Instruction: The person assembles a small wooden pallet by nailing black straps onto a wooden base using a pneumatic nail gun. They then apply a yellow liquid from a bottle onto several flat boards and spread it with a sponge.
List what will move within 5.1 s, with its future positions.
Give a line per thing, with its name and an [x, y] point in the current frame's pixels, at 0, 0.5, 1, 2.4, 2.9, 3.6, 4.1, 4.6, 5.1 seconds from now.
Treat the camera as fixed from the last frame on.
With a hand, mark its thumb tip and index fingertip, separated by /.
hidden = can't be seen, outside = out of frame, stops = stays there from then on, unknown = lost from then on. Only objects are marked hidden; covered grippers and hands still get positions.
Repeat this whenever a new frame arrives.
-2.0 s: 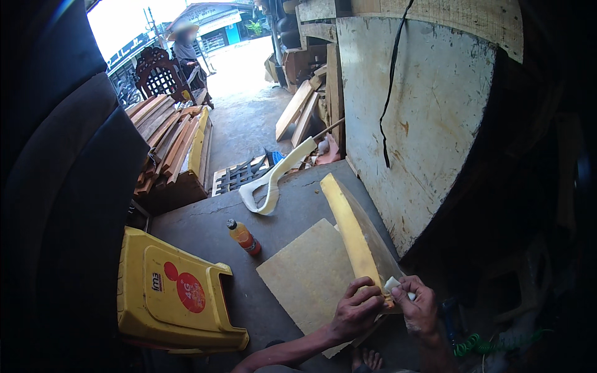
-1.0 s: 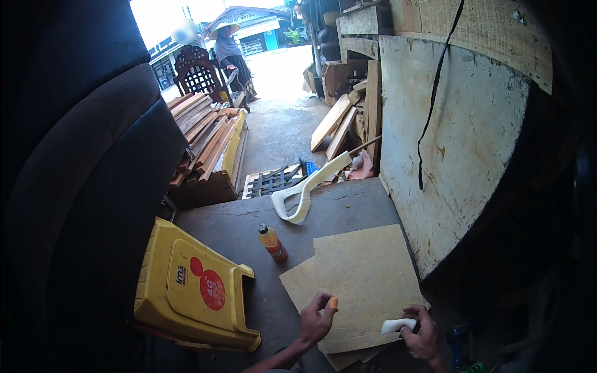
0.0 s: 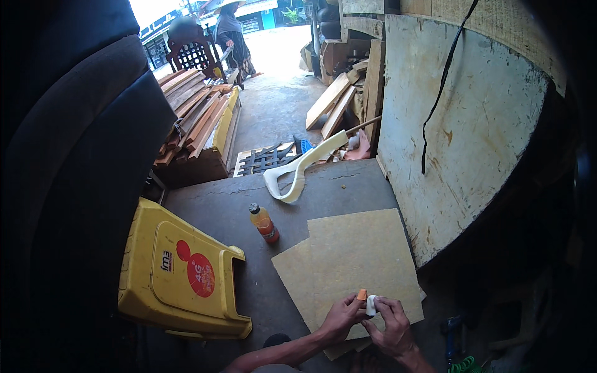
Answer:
plastic bottle of yellow glue: [264, 224] [264, 224] [276, 216] [371, 312] [370, 317] [364, 318] stops
small white sponge: [371, 305] [425, 299] [420, 320] [397, 329] [393, 327] [398, 321] [396, 324] [398, 320] [400, 318]
left hand: [364, 295]/[373, 301] [278, 239]/[257, 234] [290, 224]/[275, 212] [359, 325]/[359, 301] [358, 329]/[358, 308] [355, 332]/[356, 310] [355, 331]/[355, 308] [351, 335]/[355, 312] [350, 333]/[356, 311]
right hand: [373, 316]/[377, 305] [423, 300]/[427, 293] [416, 315]/[413, 313] [403, 305]/[383, 302] [397, 306]/[379, 304] [389, 310]/[372, 308] stops

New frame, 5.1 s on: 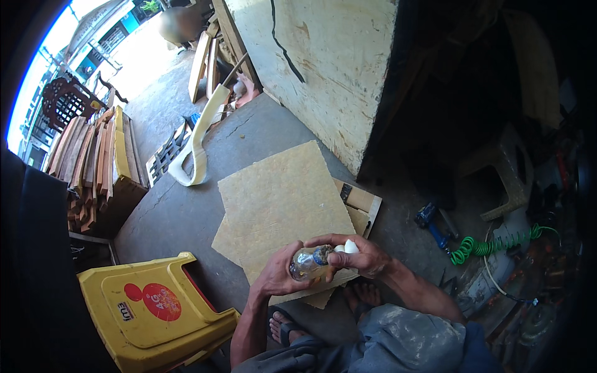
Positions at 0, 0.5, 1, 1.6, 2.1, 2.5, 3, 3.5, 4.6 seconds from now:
yellow foam sheet: [287, 210] [287, 210] [287, 210] [287, 210] [272, 175] [158, 125] [230, 143] [276, 214] [276, 214]
plastic bottle of yellow glue: [309, 263] [315, 261] [311, 260] [260, 268] [193, 336] [203, 367] [209, 348] [244, 311] [312, 286]
small white sponge: [348, 248] [335, 242] [341, 243] [387, 234] [326, 173] [213, 245] [277, 172] [382, 254] [389, 277]
black scissors: [443, 285] [443, 285] [443, 285] [443, 285] [443, 285] [443, 285] [443, 285] [443, 285] [404, 274]
left hand: [314, 280]/[307, 254] [320, 278]/[309, 257] [315, 277]/[308, 254] [285, 283]/[271, 261] [215, 348]/[189, 313] [230, 371]/[194, 346] [232, 363]/[204, 328] [268, 329]/[247, 298] [327, 304]/[315, 275]
right hand: [328, 251]/[310, 251] [331, 235]/[318, 246] [327, 238]/[312, 243] [365, 233]/[368, 232] [338, 191]/[322, 157] [280, 185]/[240, 172] [293, 185]/[269, 141] [363, 256]/[372, 242] [390, 269]/[391, 260]

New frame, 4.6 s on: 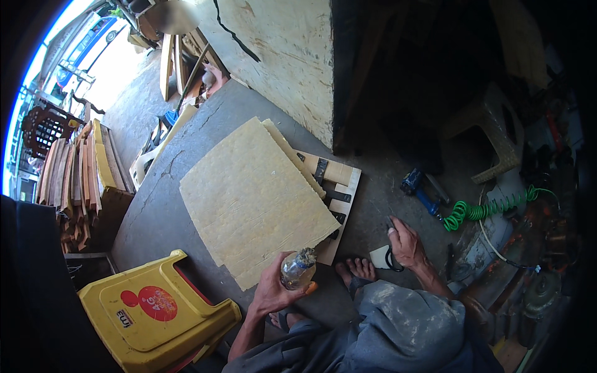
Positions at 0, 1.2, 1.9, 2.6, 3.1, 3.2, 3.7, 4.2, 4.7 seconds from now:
plastic bottle of yellow glue: [298, 269] [270, 270] [279, 275] [285, 278] [285, 276] [285, 274] [282, 271] [276, 265] [264, 264]
black scissors: [393, 247] [391, 239] [406, 231] stops
left hand: [315, 285]/[299, 256] [278, 278]/[262, 255] [292, 285]/[272, 258] [282, 286]/[279, 264] [291, 284]/[279, 265] [296, 284]/[280, 264] [285, 277]/[273, 261] [278, 263]/[264, 257] [267, 269]/[251, 261]
right hand: [380, 242]/[381, 232] [368, 231]/[366, 220] [331, 256]/[326, 246] [308, 265]/[310, 259] [305, 267]/[302, 257] [303, 263]/[298, 255] [303, 260]/[304, 257] [311, 265]/[307, 273] [294, 235]/[299, 236]

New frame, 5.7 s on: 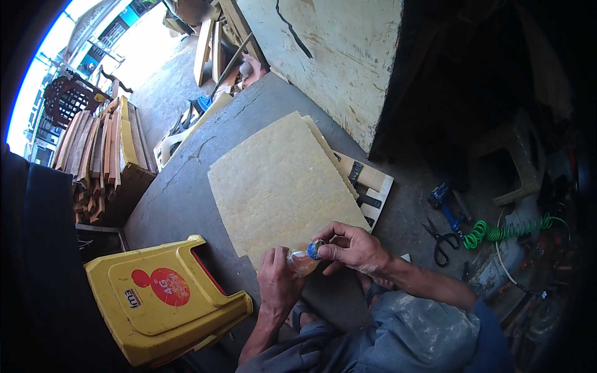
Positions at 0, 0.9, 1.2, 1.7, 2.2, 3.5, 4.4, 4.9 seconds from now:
yellow foam sheet: [286, 189] [286, 189] [286, 189] [286, 189] [286, 189] [308, 195] [306, 194] [303, 197]
plastic bottle of yellow glue: [303, 260] [310, 266] [310, 267] [294, 251] [299, 267] [289, 87] [370, 154] [302, 199]
left hand: [302, 265]/[288, 255] [310, 270]/[297, 247] [312, 268]/[296, 245] [311, 255]/[286, 244] [319, 270]/[300, 250] [304, 250]/[304, 242] [300, 249]/[303, 241] [276, 250]/[307, 236]
right hand: [320, 245]/[317, 247] [330, 260]/[335, 256] [328, 293]/[333, 284] [337, 286]/[338, 277] [371, 196]/[371, 180] [277, 99]/[282, 87] [360, 171]/[360, 155] [294, 211]/[293, 189]

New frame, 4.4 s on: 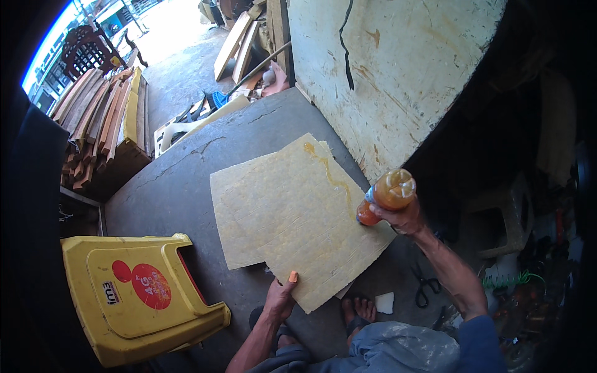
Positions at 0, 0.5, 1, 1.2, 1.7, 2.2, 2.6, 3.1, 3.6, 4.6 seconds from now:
yellow foam sheet: [312, 219] [310, 222] [304, 223] [308, 221] [306, 221] [307, 218] [310, 217] [307, 216] [313, 217] [233, 213]
plastic bottle of yellow glue: [386, 196] [313, 229] [244, 205] [279, 176] [310, 269] [384, 254] [315, 125] [374, 256] [272, 219] [422, 275]
left hand: [295, 272]/[295, 264] [271, 269]/[302, 260] [268, 267]/[299, 260] [278, 266]/[304, 260] [271, 268]/[298, 258] [273, 266]/[298, 256] [274, 264]/[292, 251] [273, 265]/[293, 253] [273, 265]/[293, 255] [196, 265]/[206, 248]
right hand: [374, 210]/[376, 194] [304, 236]/[309, 215] [246, 212]/[245, 189] [277, 192]/[279, 176] [306, 256]/[311, 237] [373, 255]/[380, 236] [305, 133]/[308, 123] [362, 268]/[368, 248] [273, 237]/[273, 216] [388, 313]/[386, 295]

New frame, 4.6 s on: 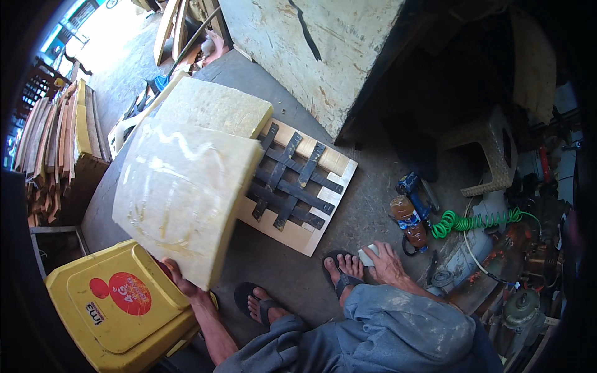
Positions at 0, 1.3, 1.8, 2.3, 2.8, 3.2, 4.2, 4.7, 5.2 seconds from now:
yellow foam sheet: [185, 198] [285, 213] [293, 210] [290, 209] [289, 212] [290, 210] [291, 209] [291, 211] [116, 183]
small white sponge: [368, 255] [344, 234] [305, 126] [243, 212] [253, 202] [295, 263] [281, 148] [337, 265] [334, 215]
left hand: [163, 262]/[170, 241] [249, 267]/[253, 249] [247, 262]/[264, 242] [247, 261]/[268, 243] [238, 250]/[261, 235] [240, 247]/[258, 233] [237, 245]/[254, 233] [238, 245]/[252, 231] [106, 228]/[115, 207]
right hand: [374, 265]/[367, 247] [354, 239]/[343, 236] [315, 132]/[311, 126] [250, 226]/[245, 219] [272, 203]/[256, 199] [305, 273]/[293, 268] [298, 148]/[285, 143] [353, 265]/[339, 262] [344, 218]/[334, 206]

